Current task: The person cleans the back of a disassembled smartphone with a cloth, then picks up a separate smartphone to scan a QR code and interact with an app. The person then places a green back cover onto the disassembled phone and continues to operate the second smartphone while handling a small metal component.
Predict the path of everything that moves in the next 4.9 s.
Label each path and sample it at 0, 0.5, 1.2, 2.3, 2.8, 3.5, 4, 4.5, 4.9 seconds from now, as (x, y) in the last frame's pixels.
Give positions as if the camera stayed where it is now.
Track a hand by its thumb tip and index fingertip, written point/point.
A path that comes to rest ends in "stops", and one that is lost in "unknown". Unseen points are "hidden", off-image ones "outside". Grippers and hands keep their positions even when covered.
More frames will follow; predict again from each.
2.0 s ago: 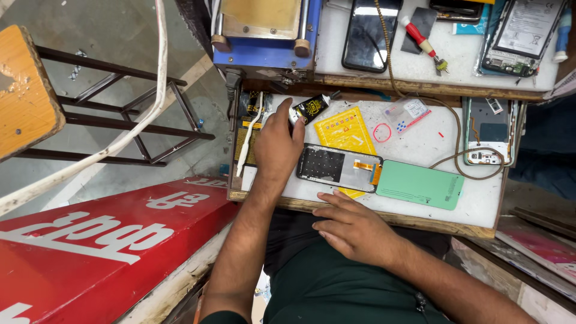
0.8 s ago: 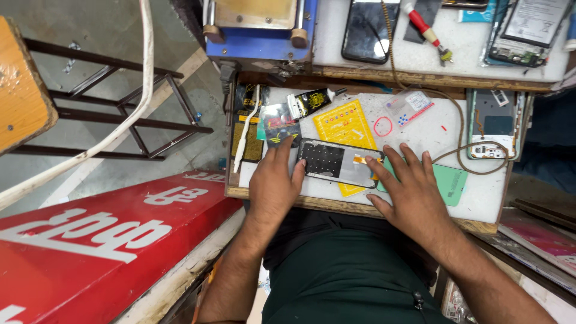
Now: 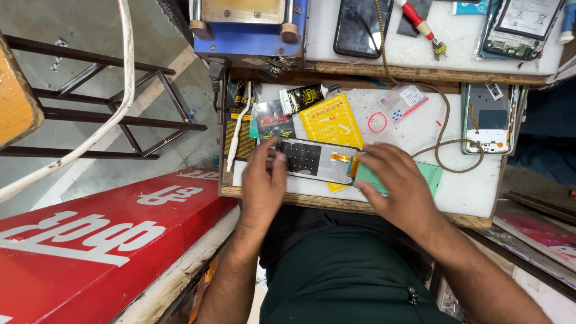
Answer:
black smartphone: (362, 22) (362, 22) (362, 22) (362, 22) (362, 22) outside (342, 5) stops
disassembled phone frame: (317, 160) (306, 155) stops
green-backed phone panel: (417, 176) (374, 171) stops
left hand: (286, 159)/(281, 139) (298, 135)/(318, 134) (288, 133)/(306, 131) (279, 127)/(294, 124) (282, 131)/(295, 127) (377, 13)/outside (347, 65)/(328, 24) (243, 164)/(236, 149) (240, 162)/(236, 149)
right hand: (358, 188)/(363, 154) (388, 140)/(366, 127) (362, 141)/(346, 132) (320, 165)/(313, 147) (324, 161)/(318, 148) (319, 200)/(310, 193) (335, 184)/(325, 178) (354, 68)/(358, 38) (364, 23)/outside

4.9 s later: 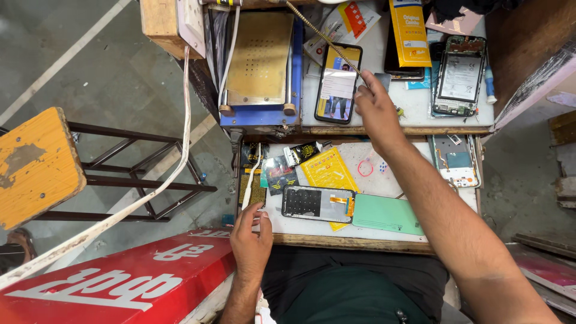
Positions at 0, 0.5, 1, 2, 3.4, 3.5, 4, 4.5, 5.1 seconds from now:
black smartphone: (338, 84) (324, 75) (319, 79) (322, 74) (322, 66) (324, 67) (333, 71) (332, 100) (335, 112)
left hand: (264, 214)/(260, 203) (262, 215)/(258, 203) (265, 212)/(263, 204) (293, 210)/(292, 200) (292, 213)/(292, 205) (291, 214)/(292, 205) (294, 215)/(294, 206) (304, 201)/(303, 189) (346, 120)/(332, 84)
right hand: (358, 93)/(365, 71) (347, 81)/(348, 69) (335, 70)/(323, 59) (341, 67)/(333, 49) (340, 59)/(327, 48) (342, 55)/(323, 53) (352, 57)/(323, 57) (358, 82)/(324, 81) (362, 94)/(333, 89)

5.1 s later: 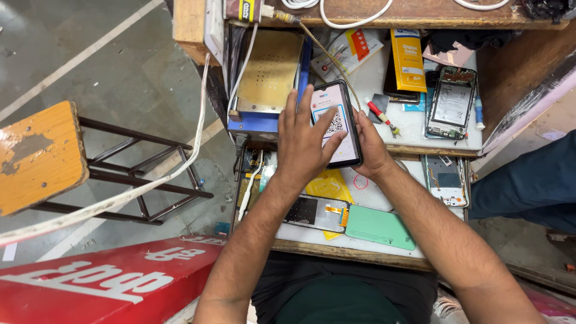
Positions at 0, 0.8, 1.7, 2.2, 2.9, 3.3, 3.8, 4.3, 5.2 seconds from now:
black smartphone: (335, 125) (336, 107) (335, 105) (335, 106) (333, 107) (333, 108) (334, 107) (333, 109) (343, 123)
left hand: (344, 133)/(333, 99) (252, 198)/(252, 190) (270, 223)/(271, 217) stops
right hand: (361, 110)/(334, 104) (348, 112)/(334, 91) (342, 121)/(336, 90) (342, 120)/(335, 91) (343, 112)/(334, 93) (341, 117)/(336, 92) (345, 109)/(334, 91) (344, 113)/(335, 93) (365, 114)/(333, 110)

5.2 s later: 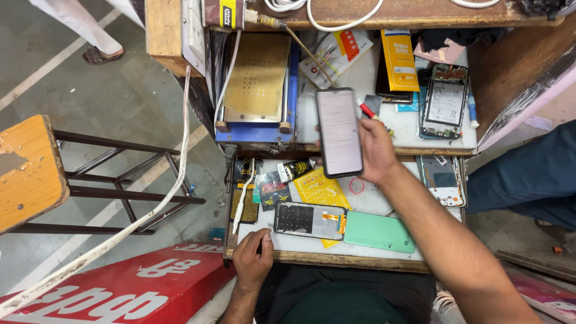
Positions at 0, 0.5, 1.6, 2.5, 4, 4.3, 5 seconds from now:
black glue tube: (295, 169) (295, 169) (296, 171) (276, 256) (329, 223) stops
black smartphone: (339, 132) (359, 61) (357, 109) (357, 109) hidden hidden hidden
left hand: (266, 234)/(267, 229) (266, 234)/(267, 229) (286, 171)/(274, 158) (258, 245)/(264, 243) (316, 234)/(322, 216) stops
right hand: (359, 118)/(326, 114) (376, 40)/(352, 39) (334, 248)/(330, 210) (356, 205)/(356, 195) (341, 248)/(348, 209) stops

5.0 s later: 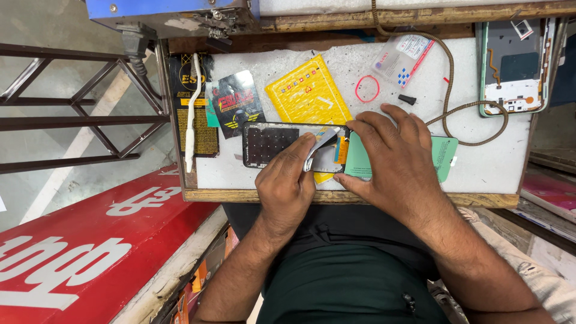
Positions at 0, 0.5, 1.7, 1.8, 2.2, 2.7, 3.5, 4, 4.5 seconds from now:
black glue tube: (321, 144) (316, 142) (295, 144) (296, 143) (294, 142) (292, 142) (289, 142) (277, 140) (260, 138)
left hand: (304, 161)/(309, 137) (298, 161)/(304, 135) (281, 156)/(281, 136) (282, 159)/(283, 136) (281, 156)/(280, 137) (277, 157)/(277, 136) (276, 155)/(274, 137) (265, 155)/(263, 136) (244, 157)/(246, 135)

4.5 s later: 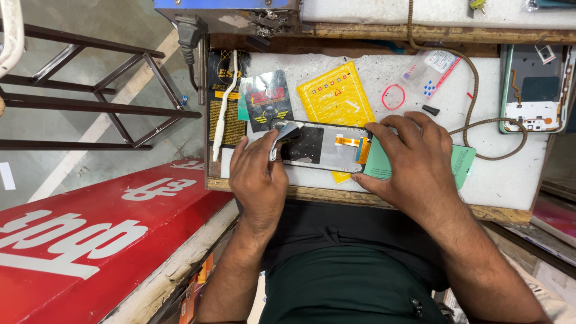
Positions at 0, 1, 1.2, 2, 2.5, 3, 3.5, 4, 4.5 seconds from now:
black glue tube: (285, 136) (257, 134) (258, 135) (290, 163) (337, 166) (340, 168) (335, 169) (337, 169) (326, 168)
left hand: (268, 153)/(273, 131) (245, 147)/(244, 129) (246, 152)/(244, 131) (289, 163)/(284, 149) (336, 169)/(331, 153) (338, 171)/(335, 155) (330, 170)/(328, 157) (334, 171)/(331, 158) (322, 168)/(319, 156)

